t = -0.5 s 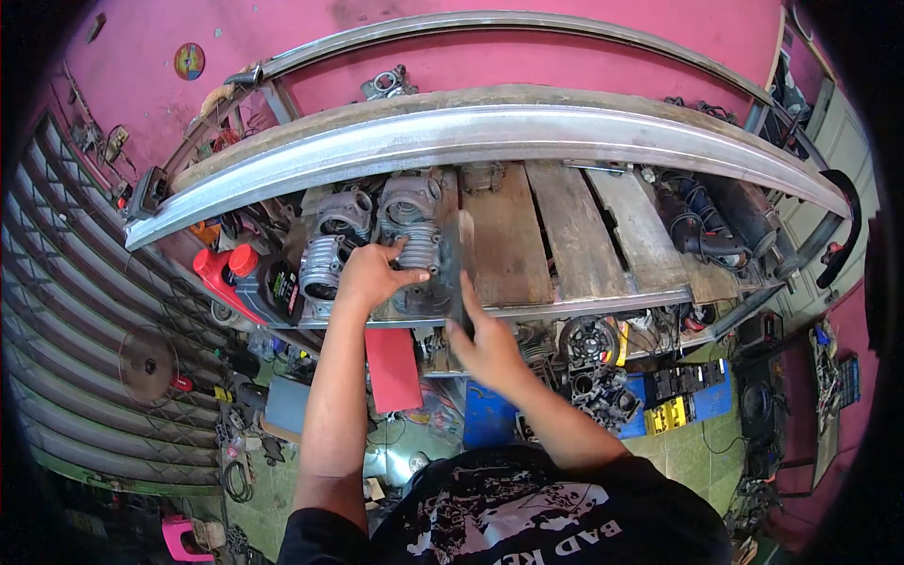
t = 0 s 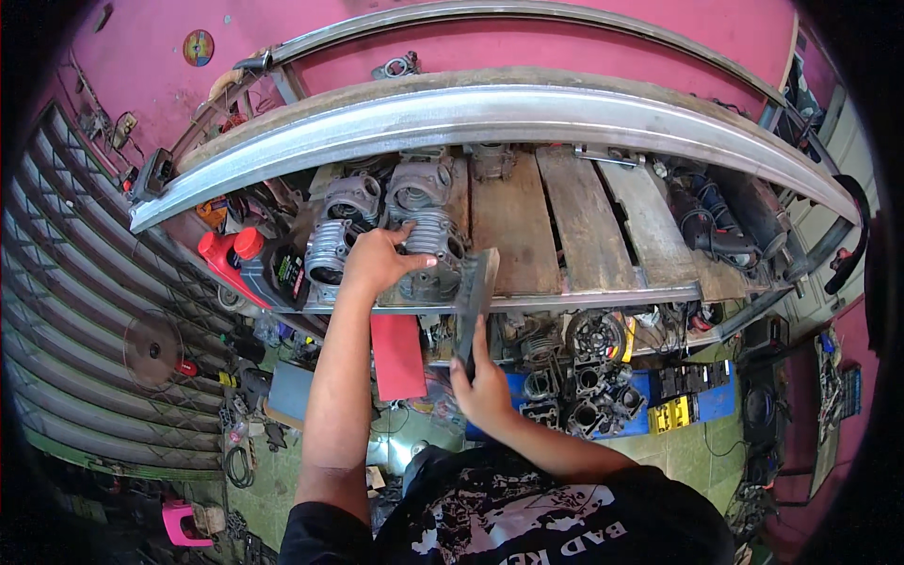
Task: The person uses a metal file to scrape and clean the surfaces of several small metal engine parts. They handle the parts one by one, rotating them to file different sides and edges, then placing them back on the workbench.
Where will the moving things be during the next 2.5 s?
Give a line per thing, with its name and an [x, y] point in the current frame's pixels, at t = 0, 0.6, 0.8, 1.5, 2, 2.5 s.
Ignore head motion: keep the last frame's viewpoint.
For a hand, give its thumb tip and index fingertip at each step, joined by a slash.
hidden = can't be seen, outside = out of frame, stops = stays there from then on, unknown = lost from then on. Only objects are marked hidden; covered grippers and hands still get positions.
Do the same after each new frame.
wire brush: [473, 308] [460, 321] [473, 293] [467, 279] stops
left hand: [432, 266]/[406, 226] [440, 261]/[429, 203] [446, 257]/[413, 215] [435, 259]/[396, 235] [426, 260]/[381, 248] [419, 262]/[379, 253]
right hand: [454, 363]/[485, 314] [436, 354]/[477, 322] [449, 316]/[487, 287] [446, 306]/[482, 271] [469, 308]/[484, 270] [464, 311]/[480, 275]

